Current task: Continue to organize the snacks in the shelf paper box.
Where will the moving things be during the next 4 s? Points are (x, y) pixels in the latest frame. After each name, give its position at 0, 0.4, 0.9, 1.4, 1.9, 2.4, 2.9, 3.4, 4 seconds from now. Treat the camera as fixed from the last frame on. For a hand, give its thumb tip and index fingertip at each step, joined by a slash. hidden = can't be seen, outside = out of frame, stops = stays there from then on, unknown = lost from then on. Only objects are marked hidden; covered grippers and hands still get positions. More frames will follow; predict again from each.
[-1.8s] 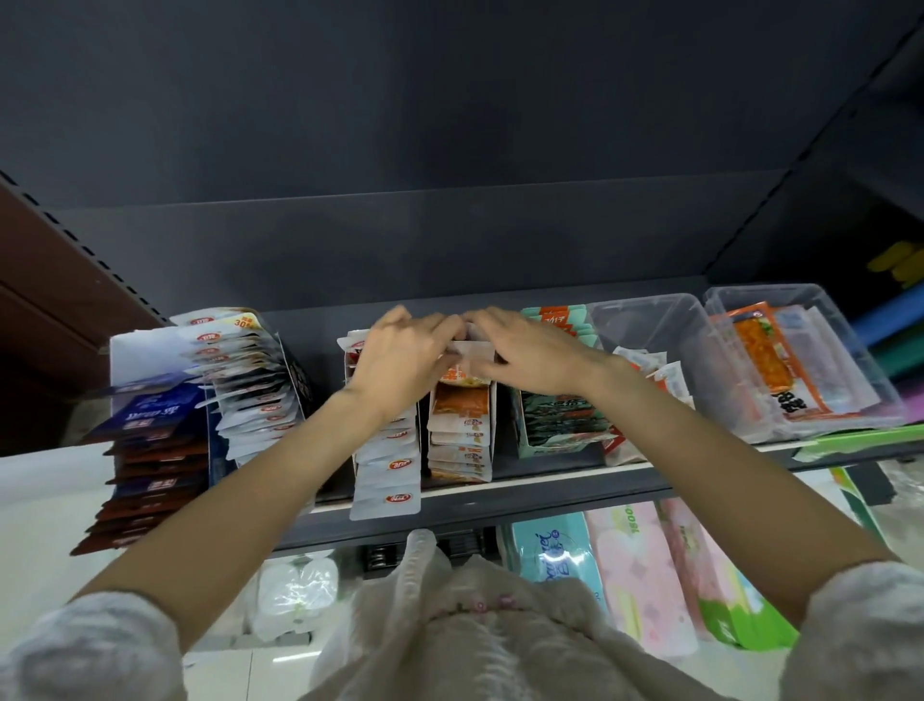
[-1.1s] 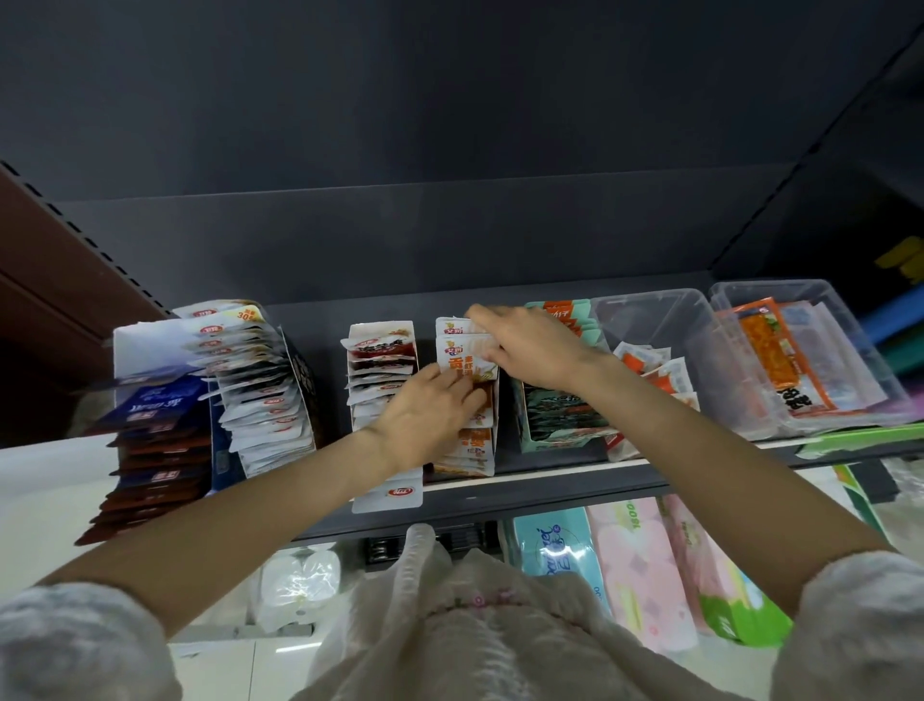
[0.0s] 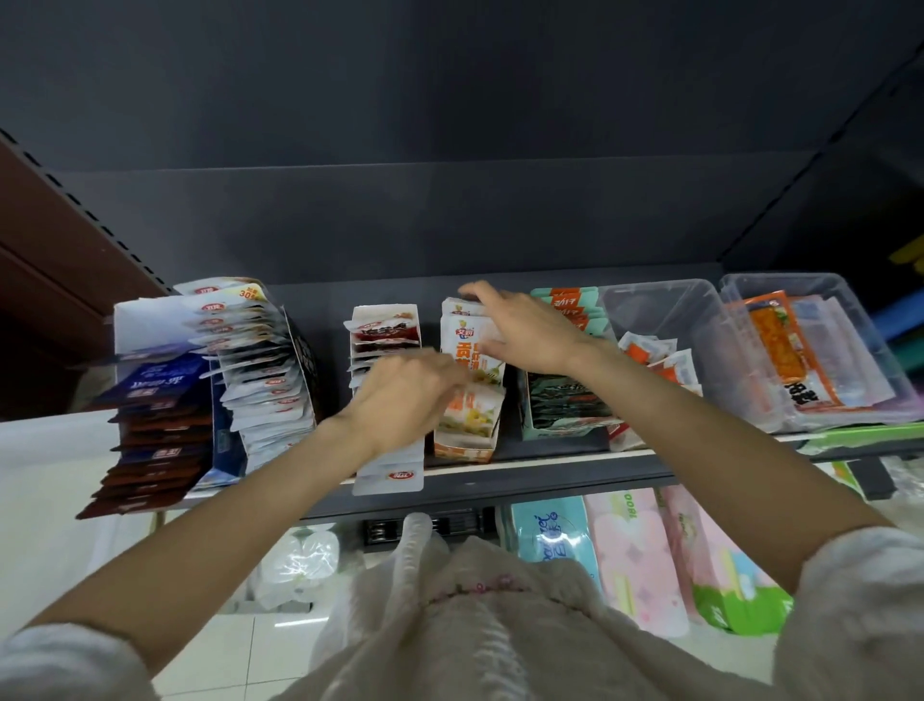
orange and white box of snack packets: (471, 380) (470, 381) (472, 378) (483, 365) (486, 366) (490, 358) (479, 375) (474, 367) (476, 362)
left hand: (451, 392)/(464, 385) (453, 375)/(456, 364) (449, 378)/(454, 360) (521, 368)/(452, 302) (506, 368)/(452, 316) (508, 346)/(471, 306) (459, 343)/(446, 303) (463, 320)/(441, 286) (518, 401)/(443, 332)
right hand: (476, 341)/(461, 285) (477, 334)/(484, 331) (485, 332)/(476, 281) (504, 306)/(485, 282) (490, 329)/(493, 334) (537, 332)/(510, 319) (493, 340)/(512, 298) (475, 371)/(485, 325) (512, 309)/(487, 285)

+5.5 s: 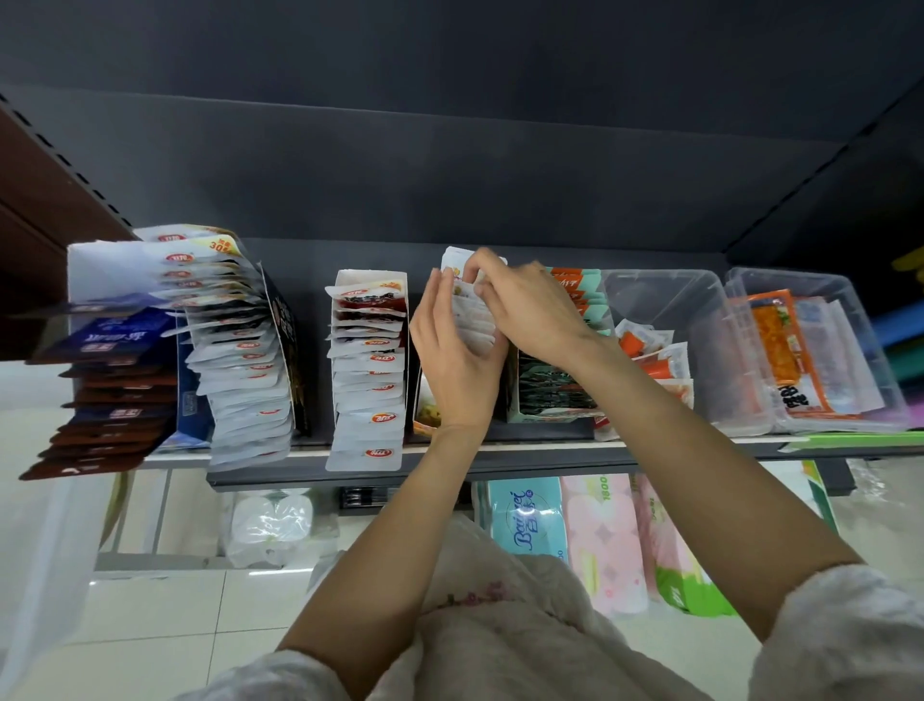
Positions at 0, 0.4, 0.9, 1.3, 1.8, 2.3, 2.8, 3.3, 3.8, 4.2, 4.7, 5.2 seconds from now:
orange and white box of snack packets: (469, 332) (467, 319) (466, 321) (472, 331) (467, 329) (468, 339) (474, 352) (475, 356) (473, 365) stops
left hand: (500, 322)/(439, 271) (512, 339)/(416, 281) (495, 326)/(430, 284) (461, 315)/(431, 274) (452, 300)/(440, 279) (459, 290)/(450, 280) (463, 270)/(446, 247) (461, 290)/(440, 260) (462, 284)/(447, 245) (334, 342)/(332, 317) (346, 362)/(341, 343) (353, 382)/(344, 356)
right hand: (483, 279)/(472, 269) (496, 275)/(479, 248) (503, 283)/(493, 269) (519, 300)/(511, 254) (465, 332)/(497, 297) (479, 326)/(498, 283) (482, 280)/(501, 246) (471, 298)/(506, 257) (514, 298)/(527, 230) (483, 324)/(464, 304) (394, 303)/(365, 268) (399, 309)/(376, 282)

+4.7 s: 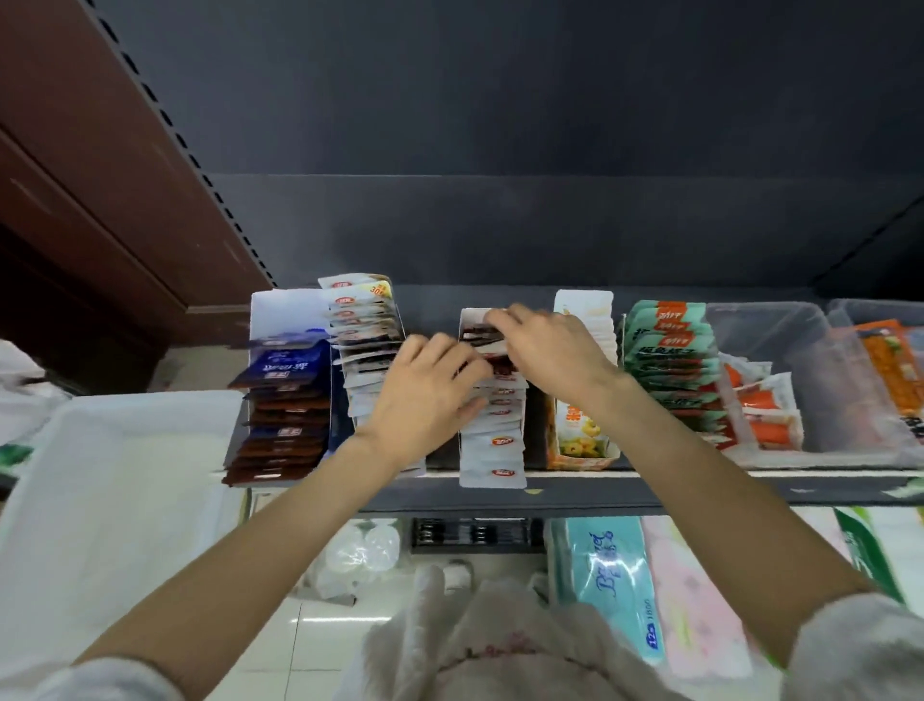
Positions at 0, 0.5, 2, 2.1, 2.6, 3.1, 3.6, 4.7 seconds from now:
red and white box of snack packets: (494, 397) (493, 400) (496, 398) (492, 397) (492, 395) (490, 394) (480, 385) (472, 381)
left hand: (479, 387)/(475, 370) (480, 406)/(469, 383) (469, 356)/(477, 354) (462, 356)/(471, 351) (489, 456)/(493, 414) (475, 395)/(496, 396) (478, 353)/(487, 333) (454, 378)/(467, 351)
right hand: (516, 336)/(490, 306) (517, 341)/(496, 318) (507, 344)/(495, 313) (504, 347)/(488, 302) (499, 351)/(489, 305) (502, 350)/(489, 307) (488, 376)/(487, 287) (478, 356)/(478, 299)

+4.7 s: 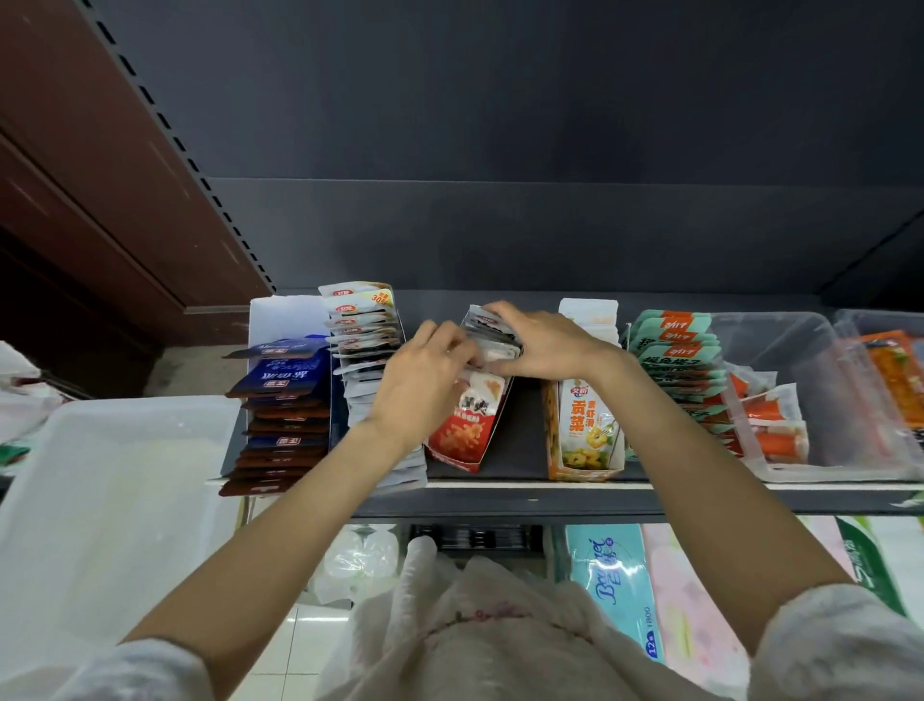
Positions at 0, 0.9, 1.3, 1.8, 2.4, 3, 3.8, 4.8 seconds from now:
red and white box of snack packets: (474, 390) (477, 380) (476, 384) (485, 381) (487, 364) (490, 362) (487, 377) (507, 377)
left hand: (456, 387)/(470, 360) (511, 385)/(436, 333) (510, 394)/(426, 349) (523, 382)/(439, 326) (518, 358)/(467, 315) (516, 353)/(468, 308) (485, 356)/(459, 322) (498, 425)/(468, 341)
right hand: (481, 366)/(481, 307) (487, 335)/(484, 337) (476, 360)/(468, 323) (483, 346)/(476, 315) (514, 333)/(500, 289) (512, 306)/(482, 298) (471, 414)/(518, 350) (525, 405)/(516, 360)

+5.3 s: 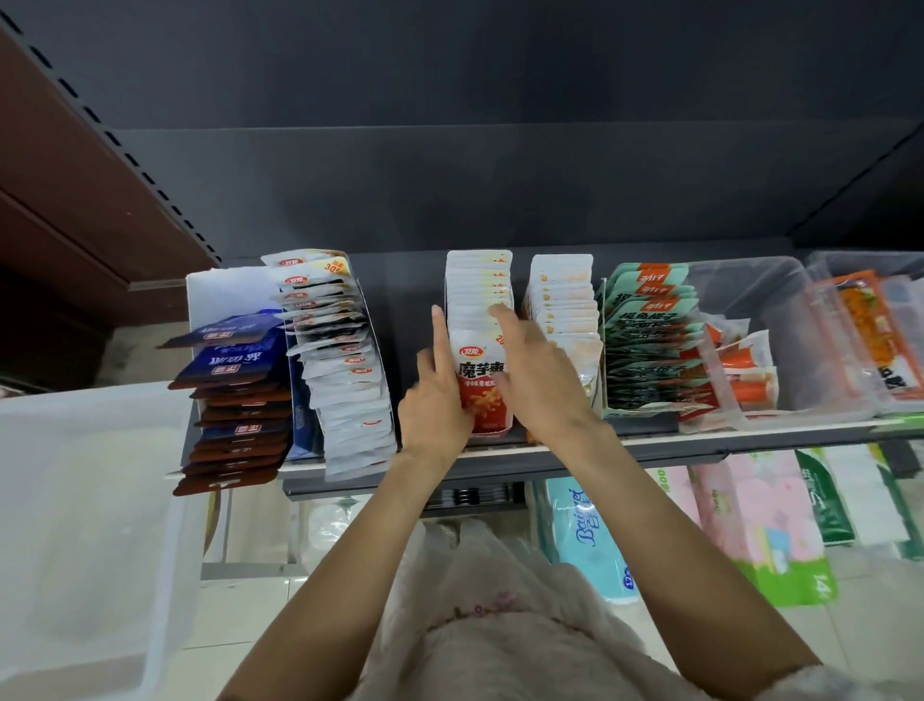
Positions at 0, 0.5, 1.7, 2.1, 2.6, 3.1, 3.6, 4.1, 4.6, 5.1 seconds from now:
black and white box of snack packets: (338, 364) (338, 364) (338, 364) (338, 364) (338, 364) (338, 364) (338, 364) (343, 374) (361, 364) (373, 360)
left hand: (468, 397)/(425, 309) (499, 316)/(452, 262) (475, 300)/(471, 270) (464, 302)/(446, 270) (481, 368)/(458, 294) (481, 387)/(451, 303) (250, 371)/(237, 346) (303, 357)/(277, 320) (337, 339)/(328, 317) (344, 374)/(368, 351)
right hand: (507, 358)/(495, 304) (507, 259)/(496, 248) (485, 298)/(495, 244) (481, 324)/(512, 265) (506, 358)/(501, 308) (513, 363)/(505, 309) (341, 384)/(336, 269) (331, 342)/(303, 279) (362, 302)/(350, 254) (365, 292)/(352, 246)

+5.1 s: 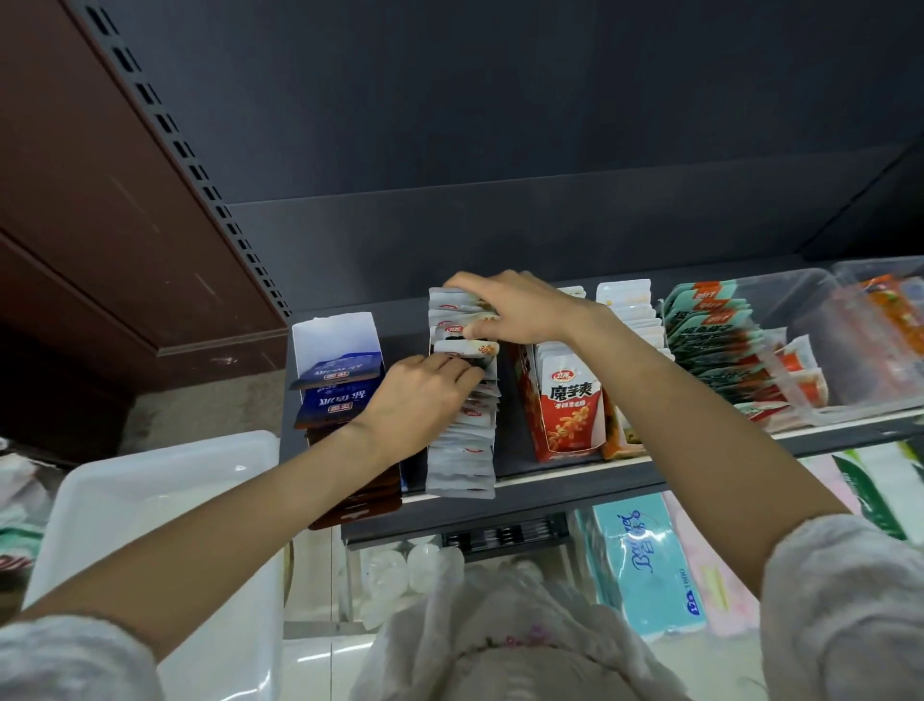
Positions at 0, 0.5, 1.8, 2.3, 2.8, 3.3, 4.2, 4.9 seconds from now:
left hand: (441, 404)/(465, 381) (457, 375)/(463, 356) (457, 398)/(474, 376) (459, 411)/(451, 389) (448, 431)/(471, 411) (474, 426)/(418, 385) (487, 399)/(439, 370) (466, 392)/(441, 360)
right hand: (462, 326)/(444, 287) (474, 398)/(447, 300) (464, 374)/(449, 308) (458, 413)/(439, 313) (463, 396)/(442, 309) (496, 371)/(513, 323) (475, 450)/(509, 369) (467, 414)/(484, 353)

